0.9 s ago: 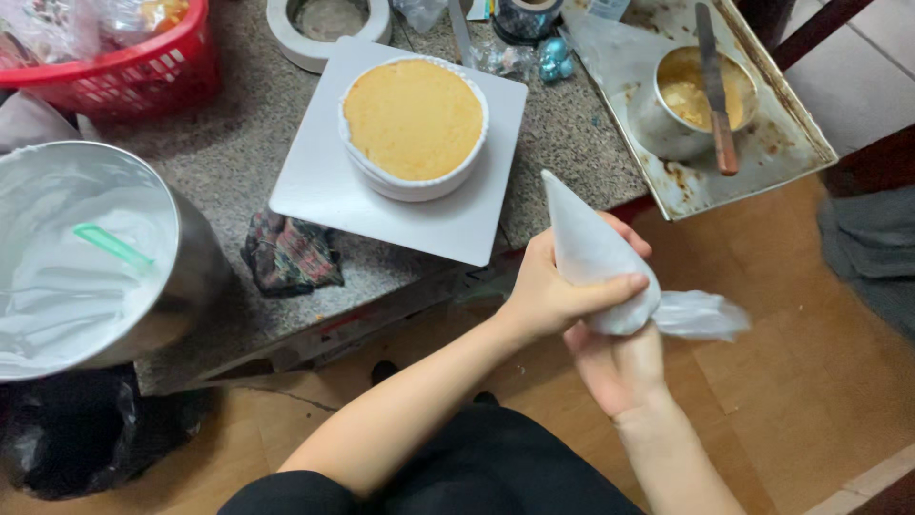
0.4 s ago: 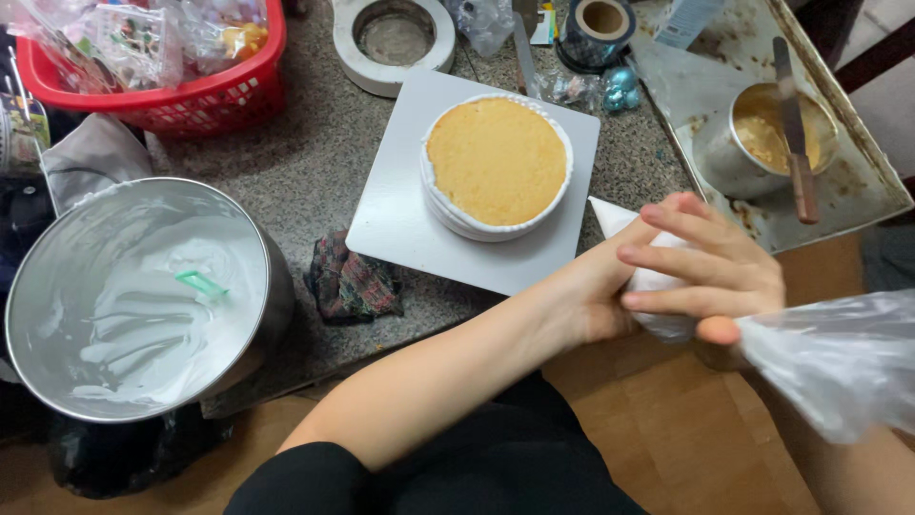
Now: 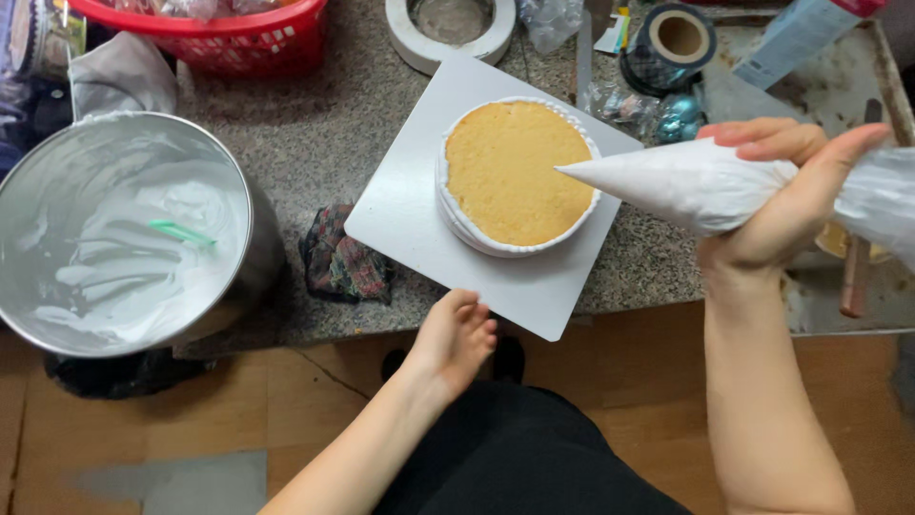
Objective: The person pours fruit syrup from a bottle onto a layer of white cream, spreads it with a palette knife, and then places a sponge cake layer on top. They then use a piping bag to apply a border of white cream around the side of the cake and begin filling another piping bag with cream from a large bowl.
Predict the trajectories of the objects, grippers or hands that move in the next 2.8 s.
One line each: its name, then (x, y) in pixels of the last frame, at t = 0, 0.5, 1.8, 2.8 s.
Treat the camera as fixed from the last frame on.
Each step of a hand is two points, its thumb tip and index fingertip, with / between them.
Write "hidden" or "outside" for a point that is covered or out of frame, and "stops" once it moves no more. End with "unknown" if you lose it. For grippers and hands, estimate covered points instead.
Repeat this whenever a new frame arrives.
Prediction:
white piping bag: (708, 183) (649, 149) (656, 157) (666, 159)
round sponge cake with cream border: (518, 175) (516, 178) (501, 163) (512, 170)
left hand: (481, 292)/(488, 298) (453, 289)/(460, 280) (345, 266)/(406, 248) (324, 276)/(368, 242)
right hand: (891, 159)/(761, 184) (759, 81)/(678, 139) (761, 98)/(700, 148) (768, 100)/(710, 151)

